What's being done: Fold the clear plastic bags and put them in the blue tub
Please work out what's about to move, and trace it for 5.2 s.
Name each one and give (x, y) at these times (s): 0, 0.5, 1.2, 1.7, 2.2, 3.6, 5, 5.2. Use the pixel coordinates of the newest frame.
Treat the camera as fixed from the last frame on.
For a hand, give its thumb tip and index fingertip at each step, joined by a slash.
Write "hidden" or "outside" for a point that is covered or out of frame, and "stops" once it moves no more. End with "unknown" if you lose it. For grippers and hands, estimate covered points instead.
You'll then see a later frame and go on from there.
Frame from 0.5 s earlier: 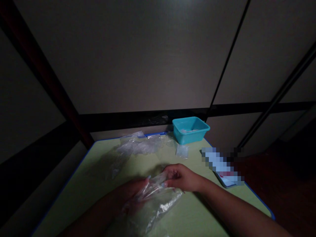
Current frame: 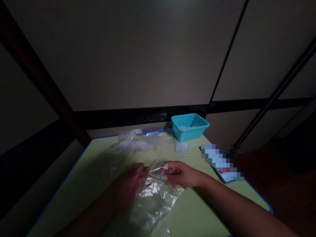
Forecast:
clear plastic glove-shaped bag: (154, 199) (153, 187) (154, 181) (159, 182) (161, 172) (147, 170) (162, 222) (169, 201)
left hand: (144, 166)/(144, 173) (144, 173)/(152, 166) (152, 178)/(152, 177) (146, 168)/(153, 167) (147, 169)/(151, 172) (130, 155)/(134, 156) unknown
right hand: (163, 180)/(164, 179) (165, 161)/(168, 164) (172, 154)/(169, 159) (168, 168)/(162, 156) (175, 154)/(180, 153) (178, 168)/(174, 171) (161, 182)/(165, 180) (165, 163)/(170, 164)

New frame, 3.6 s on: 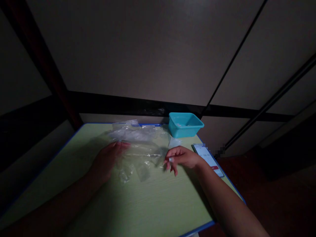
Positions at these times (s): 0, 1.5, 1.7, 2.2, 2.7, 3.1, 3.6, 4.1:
clear plastic glove-shaped bag: (141, 160) (151, 207) (159, 189) (161, 175) (161, 175) (161, 173) (158, 177) (154, 177)
right hand: (171, 161)/(166, 164) (153, 171)/(156, 171) (160, 155)/(163, 156) (169, 145)/(172, 146) (171, 146)/(172, 146) (172, 145)/(173, 146) (173, 147)/(172, 147) (171, 151)/(170, 152)

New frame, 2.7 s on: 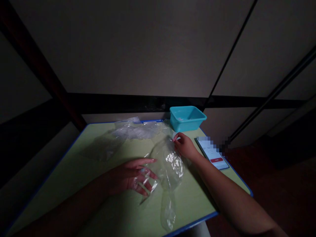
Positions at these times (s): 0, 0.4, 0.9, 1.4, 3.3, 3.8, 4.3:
clear plastic glove-shaped bag: (164, 169) (165, 167) (162, 171) (159, 171) (155, 158) (154, 170) (153, 171)
left hand: (144, 172)/(155, 162) (148, 179)/(153, 158) (145, 179)/(151, 156) (143, 161)/(143, 149) (138, 168)/(137, 185) (126, 160)/(136, 175) (149, 202)/(155, 162)
right hand: (173, 140)/(174, 141) (174, 139)/(175, 141) (175, 141)/(175, 142) (174, 146)/(173, 146) (180, 130)/(181, 134) (172, 141)/(173, 141) (173, 141)/(172, 137)

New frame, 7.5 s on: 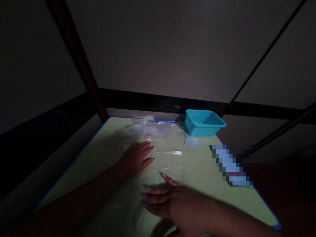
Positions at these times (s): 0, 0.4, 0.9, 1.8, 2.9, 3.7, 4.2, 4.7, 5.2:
clear plastic glove-shaped bag: (151, 181) (151, 174) (153, 174) (153, 174) (155, 173) (150, 178) (150, 177) (148, 179) (150, 175)
left hand: (152, 159)/(155, 148) (151, 151)/(153, 153) (156, 168)/(152, 171) (156, 173)/(152, 170) (149, 168)/(154, 148) unknown
right hand: outside/(140, 204) (162, 230)/(145, 185) (164, 208)/(154, 173) (165, 185)/(160, 159) (164, 198)/(162, 160) (157, 236)/(145, 189) outside/(142, 196) (158, 234)/(141, 192) (158, 229)/(140, 196)

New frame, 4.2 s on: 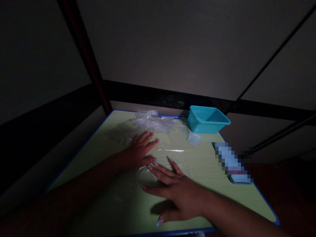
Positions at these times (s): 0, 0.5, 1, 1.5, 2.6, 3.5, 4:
clear plastic glove-shaped bag: (152, 170) (151, 171) (152, 168) (153, 167) (154, 175) (153, 179) (154, 178)
left hand: (155, 159)/(158, 141) (154, 153)/(157, 138) (150, 148)/(154, 136) (148, 145)/(150, 135) (153, 149)/(148, 150) (153, 155)/(148, 156) (153, 164)/(160, 148)
right hand: (160, 226)/(145, 187) (160, 222)/(144, 183) (161, 218)/(144, 187) (167, 182)/(161, 152) (172, 160)/(173, 145) (176, 158)/(170, 157) (175, 158)/(173, 150)

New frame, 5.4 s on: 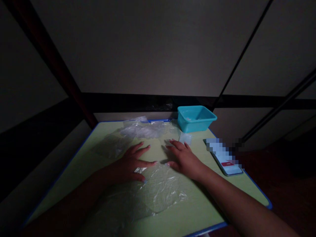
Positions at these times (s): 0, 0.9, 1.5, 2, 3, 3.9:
clear plastic glove-shaped bag: (152, 188) (151, 181) (152, 180) (146, 180) (148, 180) (154, 171)
right hand: (167, 167)/(165, 147) (165, 178)/(162, 155) (166, 177)/(164, 154) (160, 197)/(152, 164) outside/(145, 204) unknown

